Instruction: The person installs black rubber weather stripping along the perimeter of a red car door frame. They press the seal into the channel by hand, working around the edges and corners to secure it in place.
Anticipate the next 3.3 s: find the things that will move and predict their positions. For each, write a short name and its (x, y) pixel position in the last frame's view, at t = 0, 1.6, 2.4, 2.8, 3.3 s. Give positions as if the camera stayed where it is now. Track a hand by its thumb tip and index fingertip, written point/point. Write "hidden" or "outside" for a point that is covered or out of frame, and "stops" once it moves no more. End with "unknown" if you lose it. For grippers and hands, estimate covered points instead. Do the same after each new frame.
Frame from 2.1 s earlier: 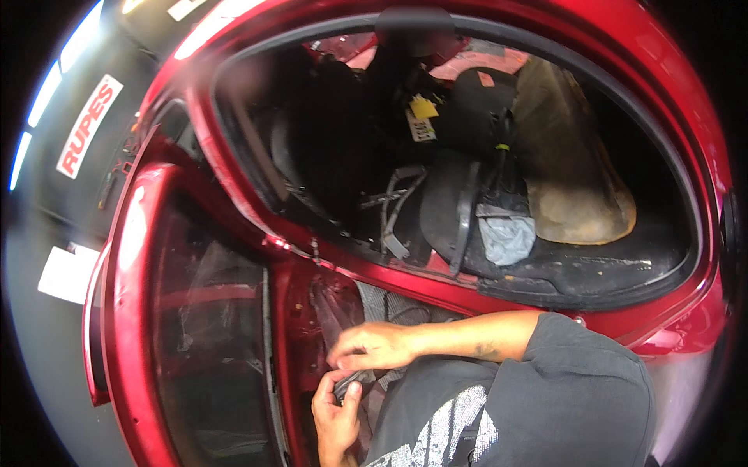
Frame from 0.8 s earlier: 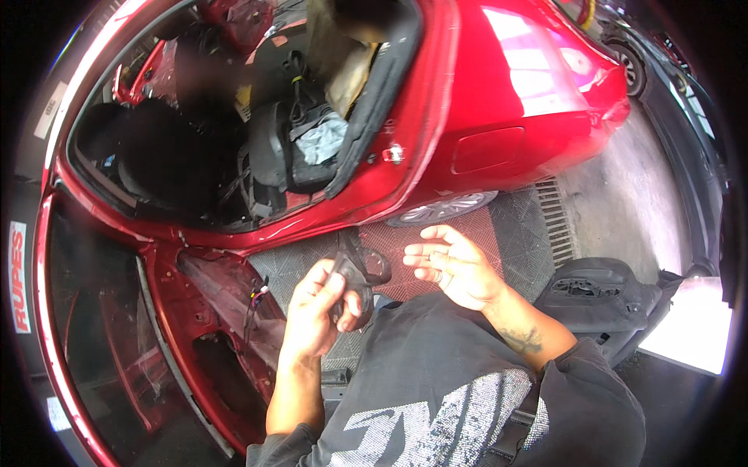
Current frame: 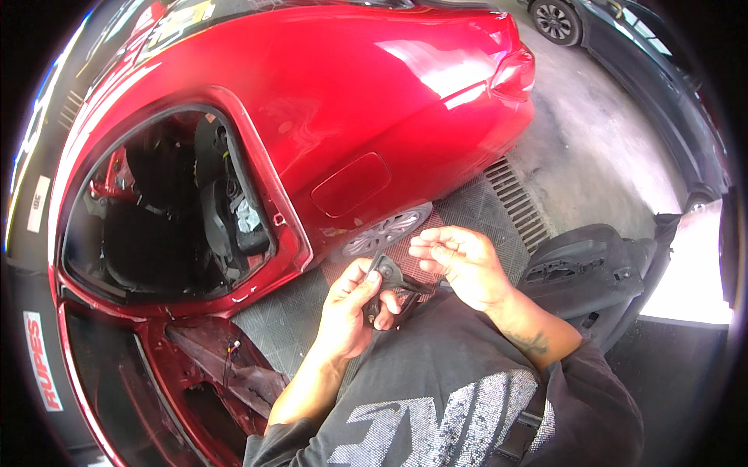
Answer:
black rubber weather strip: (395, 280) (344, 334) (417, 320) (556, 236) (629, 143)
left hand: (369, 271)/(384, 274) (344, 365)/(344, 360) (416, 331)/(419, 302) (495, 274)/(500, 251) (565, 185)/(559, 175)
right hand: (435, 248)/(427, 236) (363, 353)/(371, 343) (418, 335)/(427, 300) (599, 222)/(592, 211) (671, 143)/(666, 140)

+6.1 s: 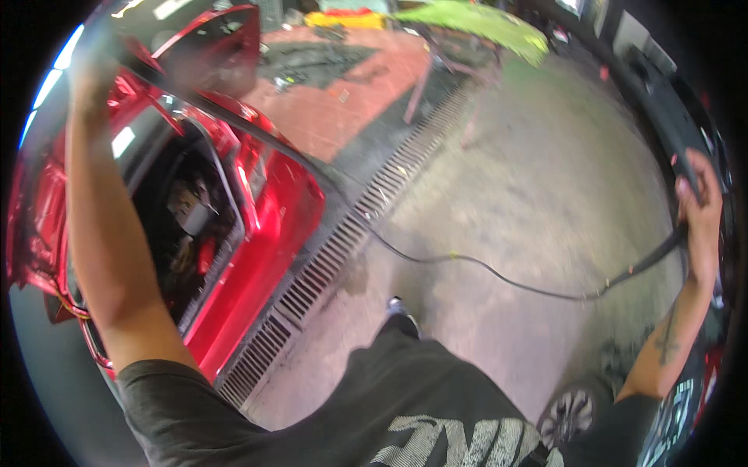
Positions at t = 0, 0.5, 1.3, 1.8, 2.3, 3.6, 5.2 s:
black rubber weather strip: (403, 255) outside outside outside (223, 11) (174, 36) (177, 26)
left hand: (118, 21)/(121, 6) outside (236, 9)/(236, 9) (209, 27)/(208, 26) (183, 42)/(182, 42) (145, 64)/(143, 64) (146, 66)/(144, 66)
right hand: (681, 179)/(685, 155) (610, 51)/(613, 44) outside outside outside (212, 4)/(214, 2) unknown

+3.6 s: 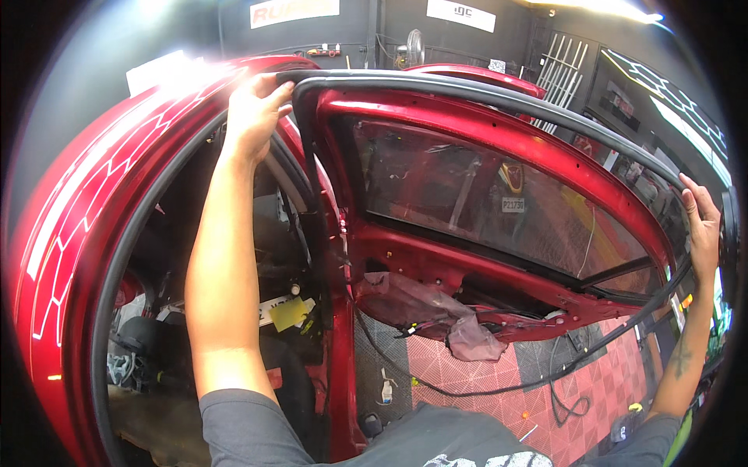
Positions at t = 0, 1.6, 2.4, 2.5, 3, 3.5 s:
black rubber weather strip: (503, 97) (521, 57) (555, 161) (549, 267) (583, 354) (563, 383)
left hand: (288, 84)/(287, 77) (291, 94)/(291, 86) (266, 139)/(261, 125) (257, 174)/(250, 168) (347, 368)/(316, 351) outside

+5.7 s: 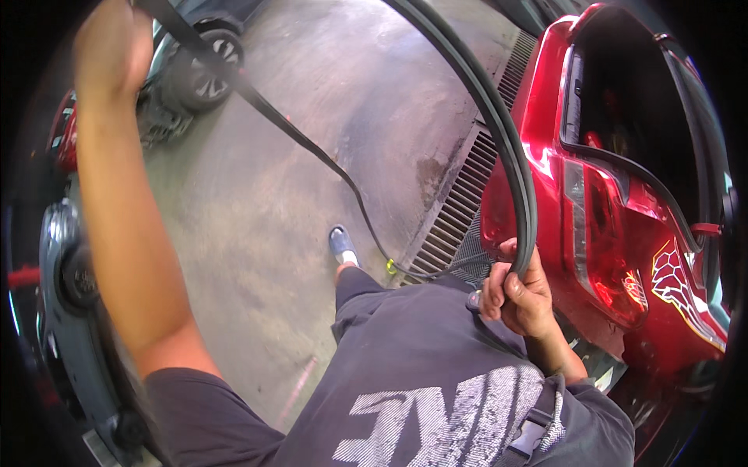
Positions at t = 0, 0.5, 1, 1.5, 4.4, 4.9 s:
black rubber weather strip: (473, 76) outside (396, 129) outside outside hidden
right hand: (518, 275)/(507, 241) (532, 103)/(540, 84) (374, 228)/(387, 233) outside outside outside

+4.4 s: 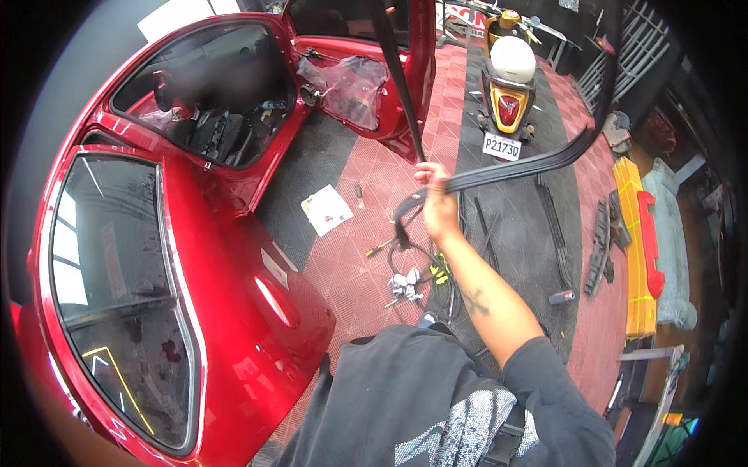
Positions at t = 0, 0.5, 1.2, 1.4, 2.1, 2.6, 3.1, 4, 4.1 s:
black rubber weather strip: (491, 175) (347, 29) (367, 10) (366, 4) outside stops
right hand: (429, 180)/(424, 172) (437, 147)/(439, 138) outside outside outside outside outside outside outside

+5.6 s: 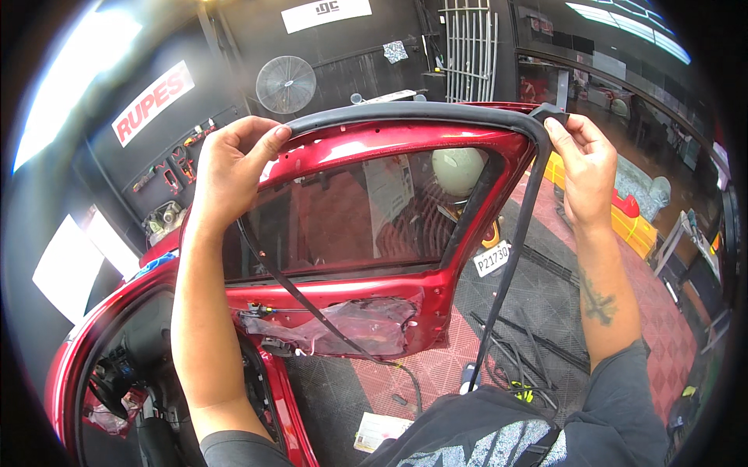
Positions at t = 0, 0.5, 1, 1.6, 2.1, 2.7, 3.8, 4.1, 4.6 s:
black rubber weather strip: (427, 111) (451, 112) (469, 119) (453, 112) (454, 115) (425, 118) (442, 95) (438, 96) (432, 110)
left hand: (289, 128)/(284, 135) (306, 134)/(302, 140) (292, 133)/(288, 133) (274, 120)/(269, 119) (270, 132)/(262, 130) (243, 161)/(236, 159) (279, 58)/(269, 88) (290, 63)/(272, 97) (297, 114)/(288, 136)
right hand: (551, 123)/(547, 116) (569, 123)/(559, 116) (560, 132)/(552, 122) (539, 124)/(536, 119) (540, 125)/(544, 113) (527, 128)/(530, 119) (550, 121)/(546, 123) stops

